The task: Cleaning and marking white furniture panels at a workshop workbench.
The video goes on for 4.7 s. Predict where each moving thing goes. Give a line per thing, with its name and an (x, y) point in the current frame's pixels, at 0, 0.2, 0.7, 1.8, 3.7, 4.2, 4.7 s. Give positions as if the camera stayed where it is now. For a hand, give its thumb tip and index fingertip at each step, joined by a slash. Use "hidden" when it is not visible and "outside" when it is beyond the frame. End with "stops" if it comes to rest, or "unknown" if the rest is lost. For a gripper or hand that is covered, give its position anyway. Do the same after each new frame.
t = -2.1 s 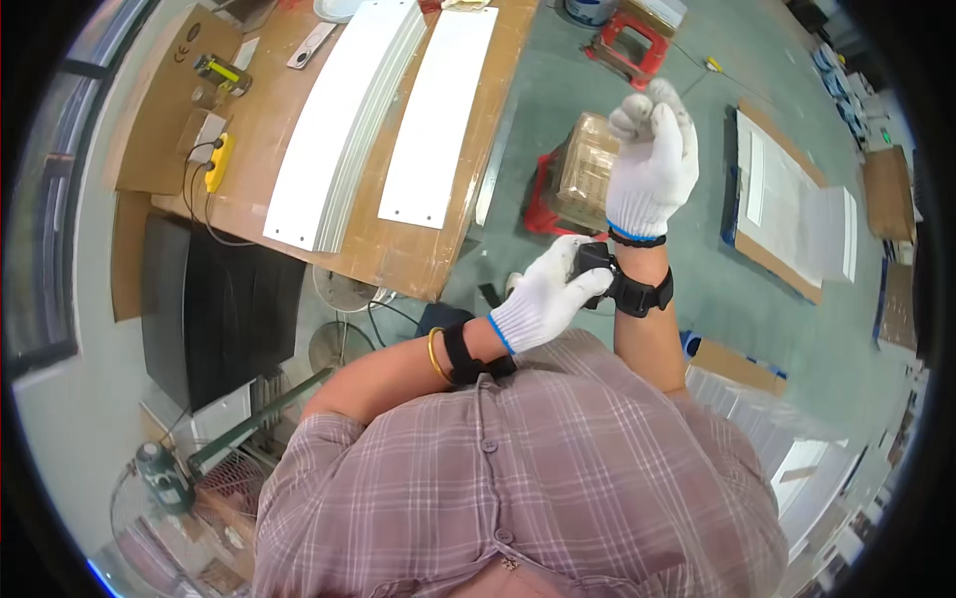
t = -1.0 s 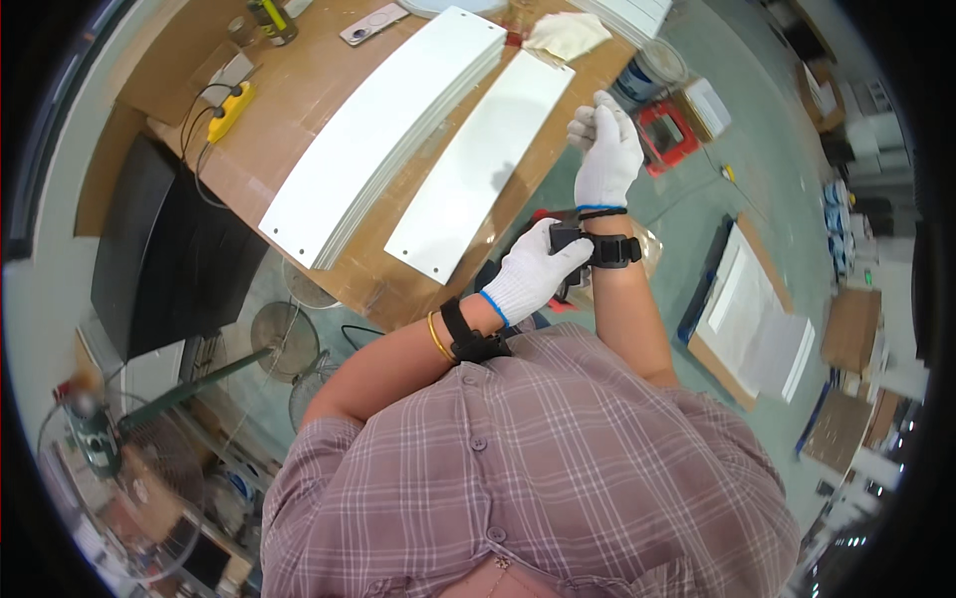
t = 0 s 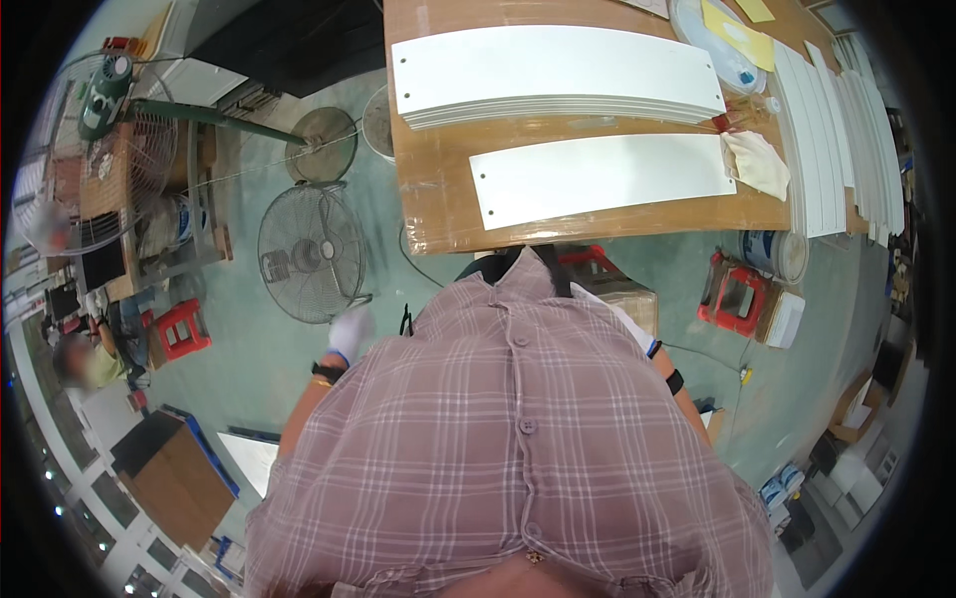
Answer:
left hand: (361, 324)/(362, 321) (373, 373)/(374, 365) (395, 427)/(397, 416) (465, 403)/(467, 395) unknown
right hand: (589, 305)/(576, 287) (592, 313)/(584, 298) (647, 381)/(654, 374) (699, 293)/(699, 290) (879, 384)/(909, 352) (894, 337)/(918, 323) (818, 234)/(839, 209)

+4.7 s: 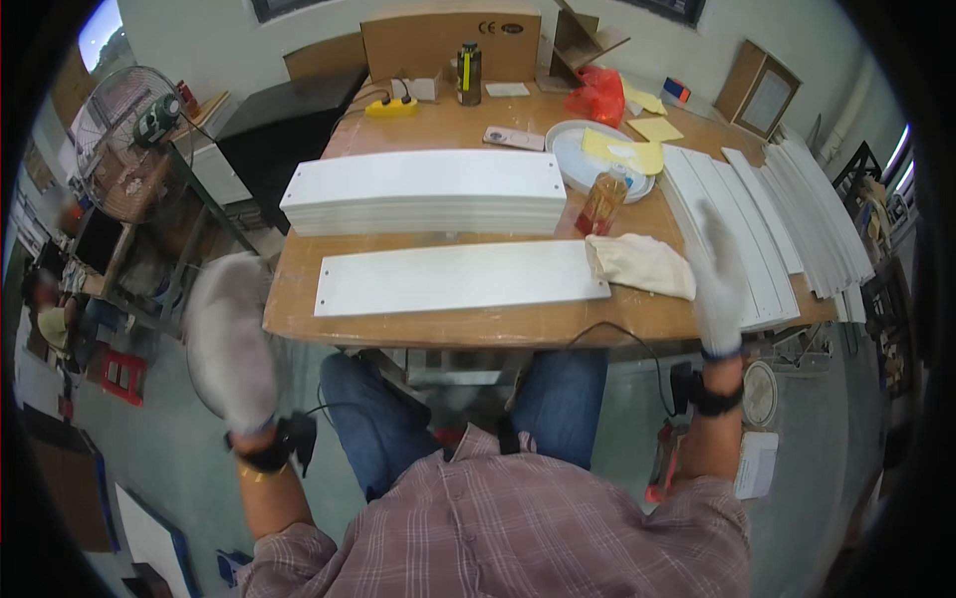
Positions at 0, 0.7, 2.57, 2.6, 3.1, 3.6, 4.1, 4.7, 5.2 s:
white furniture panel with holes and groove: (460, 277) (471, 279) (482, 298) (482, 299) (475, 295) (487, 291) (489, 293) (474, 310) (478, 315)
cream wiping cloth: (642, 263) (641, 278) (378, 299) (376, 303) (503, 342) (442, 326) (642, 299) (653, 280) (653, 280)
small blue touch-up tool: (626, 185) (626, 185) (626, 185) (626, 185) (626, 185) (626, 185) (626, 185) (624, 187) (640, 160)
left hand: (210, 323)/(215, 280) (349, 274)/(332, 258) (341, 348)/(365, 346) (338, 349)/(365, 346) (325, 336)/(365, 346) (345, 332)/(359, 340) (335, 334)/(348, 342) (310, 338)/(321, 338) (307, 341)/(318, 341)
right hand: (702, 262)/(719, 217) (641, 269)/(645, 246) (350, 321)/(351, 292) (347, 326)/(346, 299) (511, 327)/(498, 320) (394, 332)/(389, 324) (637, 276)/(642, 259) (629, 194)/(636, 187) (637, 161)/(641, 159)

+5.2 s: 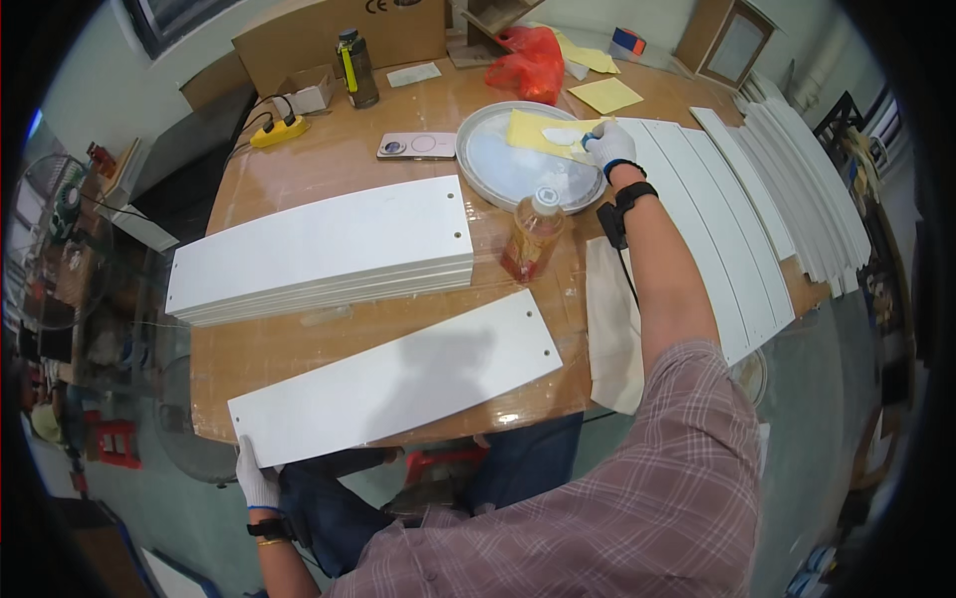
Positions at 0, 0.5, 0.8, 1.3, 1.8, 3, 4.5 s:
white furniture panel with holes and groove: (400, 384) (400, 400) (405, 397) (393, 388) (353, 419) (320, 432) (389, 370)
small blue touch-up tool: (589, 141) (577, 136) (586, 134) (628, 116) (255, 410) (227, 396) (521, 435)
left hand: (240, 438)/(253, 428) (239, 443)/(250, 435) (240, 441)/(251, 432) (244, 437)/(257, 431) (254, 449)/(269, 451) (261, 451)/(278, 447) (247, 423)/(261, 421)
right hand: (585, 141)/(591, 137) (578, 135)/(582, 130) (585, 136)/(590, 135) (636, 118)/(639, 112) (267, 405)/(259, 382) (227, 397)/(223, 384) (548, 425)/(543, 400)

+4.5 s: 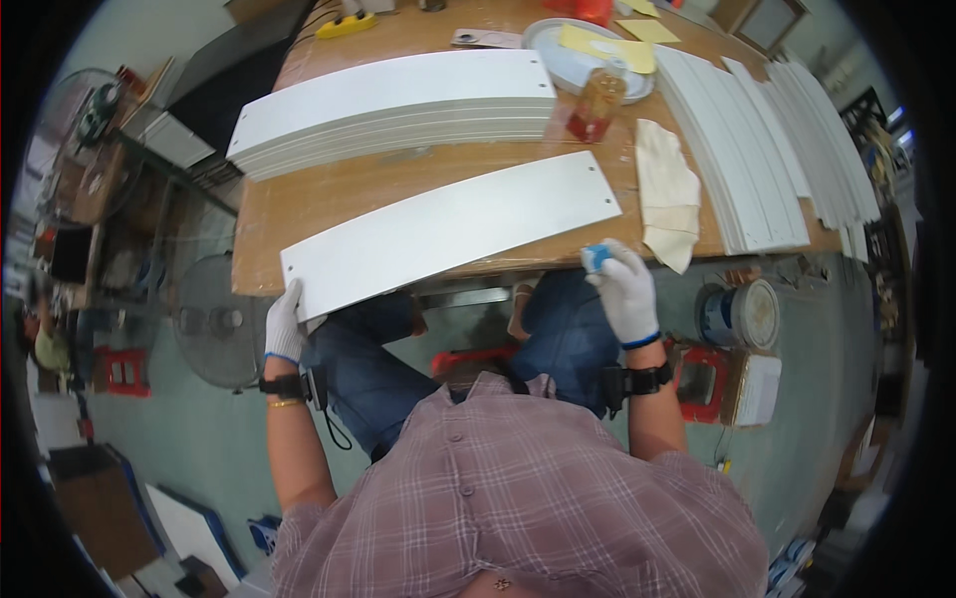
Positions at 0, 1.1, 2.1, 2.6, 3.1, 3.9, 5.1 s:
white furniture panel with holes and groove: (451, 227) (449, 246) (465, 272) (462, 271) (451, 270) (410, 281) (452, 271)
small blue touch-up tool: (596, 257) (617, 84) hidden hidden hidden hidden hidden
left hand: (296, 277)/(309, 280) (290, 291)/(302, 295) (356, 335)/(358, 313) (356, 317)/(367, 305) (347, 309)/(375, 295) (343, 335)/(378, 294) (348, 313)/(357, 295)
right hand: (613, 261)/(607, 242) (621, 93)/(633, 92) (548, 272)/(518, 263) (587, 216)/(603, 201) (381, 344)/(369, 319) (379, 263)/(373, 242) (633, 183)/(628, 169)

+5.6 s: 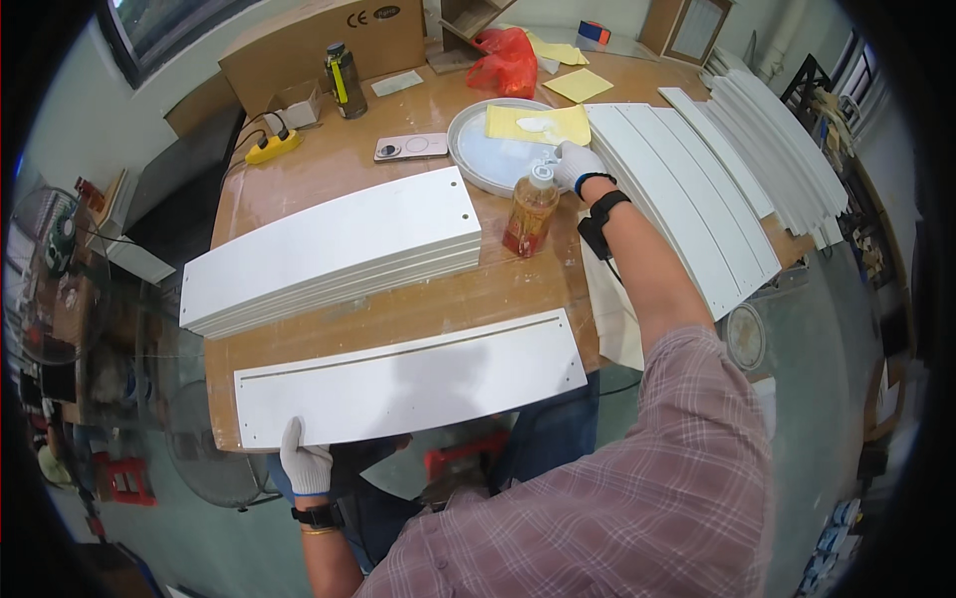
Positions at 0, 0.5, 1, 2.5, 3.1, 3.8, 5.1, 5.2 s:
white furniture panel with holes and groove: (412, 384) (395, 385) (325, 434) (312, 448) (312, 445) (352, 427) (368, 430) (370, 428)
small blue touch-up tool: (557, 152) (639, 125) (279, 404) (252, 432) (252, 429) (332, 373) (290, 382) (284, 384)
left hand: (290, 420)/(297, 412) (297, 420)/(299, 402) (315, 473)/(305, 452) (326, 492)/(317, 465) (327, 486)/(313, 458) (309, 466)/(301, 449) (312, 460)/(300, 441) (311, 458)/(301, 440)
right hand: (550, 170)/(560, 159) (649, 131)/(647, 118) (286, 414)/(282, 378) (261, 438)/(247, 415) (262, 435)/(249, 415) (333, 383)/(339, 351) (295, 383)/(295, 373) (290, 385)/(291, 374)

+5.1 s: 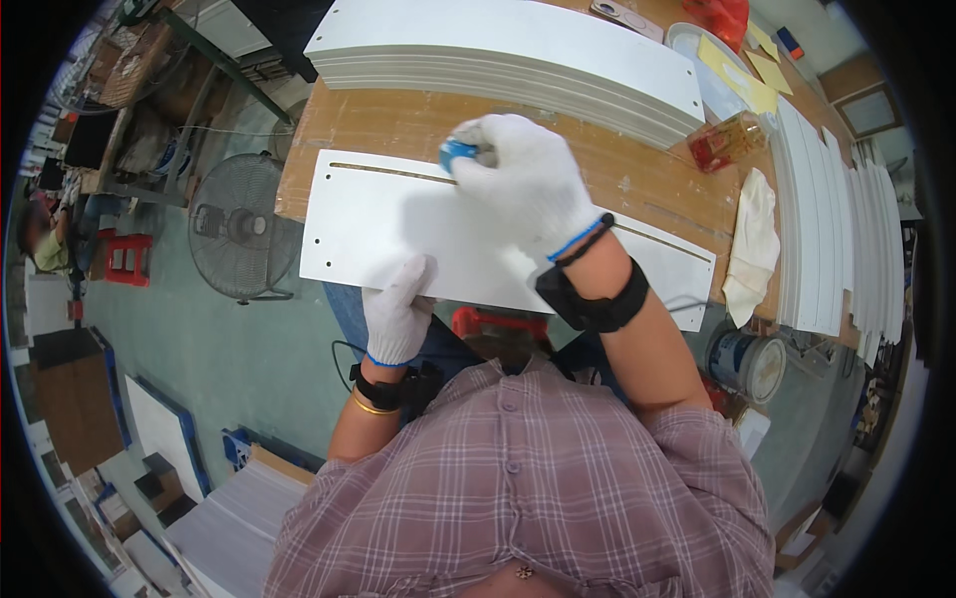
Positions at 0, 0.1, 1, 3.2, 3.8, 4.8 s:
white furniture panel with holes and groove: (505, 251) (504, 250) (525, 260) stops
small blue touch-up tool: (456, 154) (447, 154) (521, 178) (717, 252) (723, 248) (738, 117)
left hand: (415, 263)/(406, 235) (413, 260)/(406, 235) (401, 255)/(401, 234) (387, 254)/(393, 240) (391, 252)/(395, 236) (379, 239)/(390, 230)
right hand: (468, 156)/(464, 147) (460, 156)/(460, 147) (528, 184)/(529, 172) (719, 254)/(723, 247) (721, 249)/(726, 241) (735, 116)/(740, 114)

